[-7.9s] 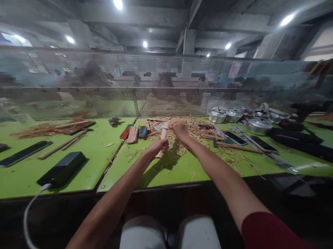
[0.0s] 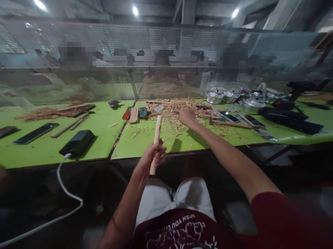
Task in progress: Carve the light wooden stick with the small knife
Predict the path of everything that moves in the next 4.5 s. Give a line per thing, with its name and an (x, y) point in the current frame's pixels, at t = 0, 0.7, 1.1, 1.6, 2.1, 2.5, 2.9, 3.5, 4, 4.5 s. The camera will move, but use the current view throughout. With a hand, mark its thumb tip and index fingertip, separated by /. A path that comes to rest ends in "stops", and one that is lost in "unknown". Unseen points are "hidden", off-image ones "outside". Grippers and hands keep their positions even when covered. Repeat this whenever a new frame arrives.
light wooden stick: (156, 144) (165, 146) (167, 111) (165, 111) (165, 112) (165, 114) stops
small carving knife: (178, 112) (181, 106) (183, 102) (179, 108) (173, 108) (171, 111) (192, 103) (183, 105) (175, 106) (187, 101)
left hand: (166, 148)/(158, 146) (176, 149)/(169, 146) (175, 117)/(169, 114) (169, 116)/(167, 111) (168, 117)/(166, 115) (166, 117)/(166, 118) (167, 118)/(167, 120) (169, 118)/(166, 116) (167, 118)/(167, 117) (171, 119)/(169, 117)
right hand: (179, 115)/(182, 114) (185, 112)/(188, 112) (182, 104)/(184, 104) (179, 108)/(176, 109) (174, 110)/(171, 108) (173, 112)/(171, 111) (192, 104)/(190, 107) unknown

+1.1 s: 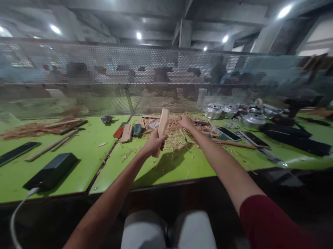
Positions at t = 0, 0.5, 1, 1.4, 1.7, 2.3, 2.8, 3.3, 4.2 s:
small carving knife: (179, 119) (175, 125) (168, 126) (167, 128) (189, 120) (179, 122) (170, 123) (183, 118) (165, 132)
left hand: (170, 137)/(163, 134) (163, 135)/(162, 129) (163, 135)/(160, 134) (161, 135)/(161, 135) (162, 136)/(162, 138) (164, 136)/(161, 135) (162, 137)/(161, 136) (166, 138)/(164, 135) (167, 136)/(163, 135)
right hand: (177, 121)/(180, 121) (175, 125)/(172, 127) (169, 127)/(166, 125) (168, 129)/(167, 128) (188, 121)/(187, 124) unknown

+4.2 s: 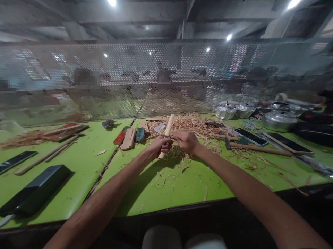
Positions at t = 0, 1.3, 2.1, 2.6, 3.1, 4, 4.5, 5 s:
light wooden stick: (167, 136) (167, 136) (167, 139) (168, 139) (169, 136) (177, 136) (169, 135) (178, 137)
small carving knife: (172, 137) (174, 132) (175, 134) (177, 129) (184, 124) (201, 120) (173, 135) (204, 123)
left hand: (175, 142)/(170, 140) (176, 145)/(170, 141) (172, 143)/(168, 143) (176, 145)/(172, 143) (177, 142)/(172, 141) (183, 146)/(179, 146) (178, 140)/(172, 139) (183, 146)/(179, 146)
right hand: (174, 137)/(171, 137) (178, 132)/(174, 131) (175, 133)/(172, 135) (182, 130)/(180, 132) (183, 125)/(179, 127) (199, 120)/(199, 127) (174, 135)/(172, 136) (203, 121)/(202, 128)

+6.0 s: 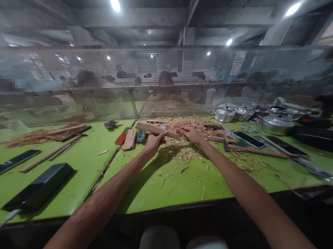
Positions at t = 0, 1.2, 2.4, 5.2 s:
light wooden stick: (158, 131) (176, 136) (168, 134) (163, 135)
small carving knife: (181, 129) (192, 121) (176, 127) hidden
left hand: (170, 131)/(164, 134) (175, 147)/(174, 141) (172, 143)/(169, 141) (170, 144)/(166, 140)
right hand: (175, 129)/(176, 134) (188, 121)/(192, 128) (180, 129)/(177, 128) unknown

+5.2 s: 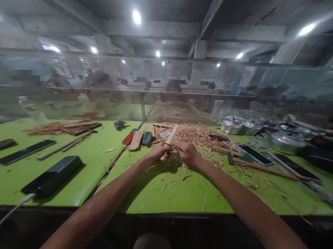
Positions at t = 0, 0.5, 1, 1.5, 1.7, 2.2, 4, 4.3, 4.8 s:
light wooden stick: (169, 141) (173, 143) (162, 139) (170, 140) (171, 142) (176, 144) (169, 143) (169, 145) (173, 146)
small carving knife: hidden (202, 135) (196, 133) (178, 137) (177, 140) (200, 132) (202, 128) (187, 133) (183, 135)
left hand: (175, 150)/(171, 146) (177, 154)/(175, 148) (170, 145)/(166, 140) (170, 144)/(169, 147) (174, 146)/(171, 147) (177, 151)/(174, 153) (171, 149)/(168, 150) (172, 151)/(169, 152) (176, 151)/(172, 154)

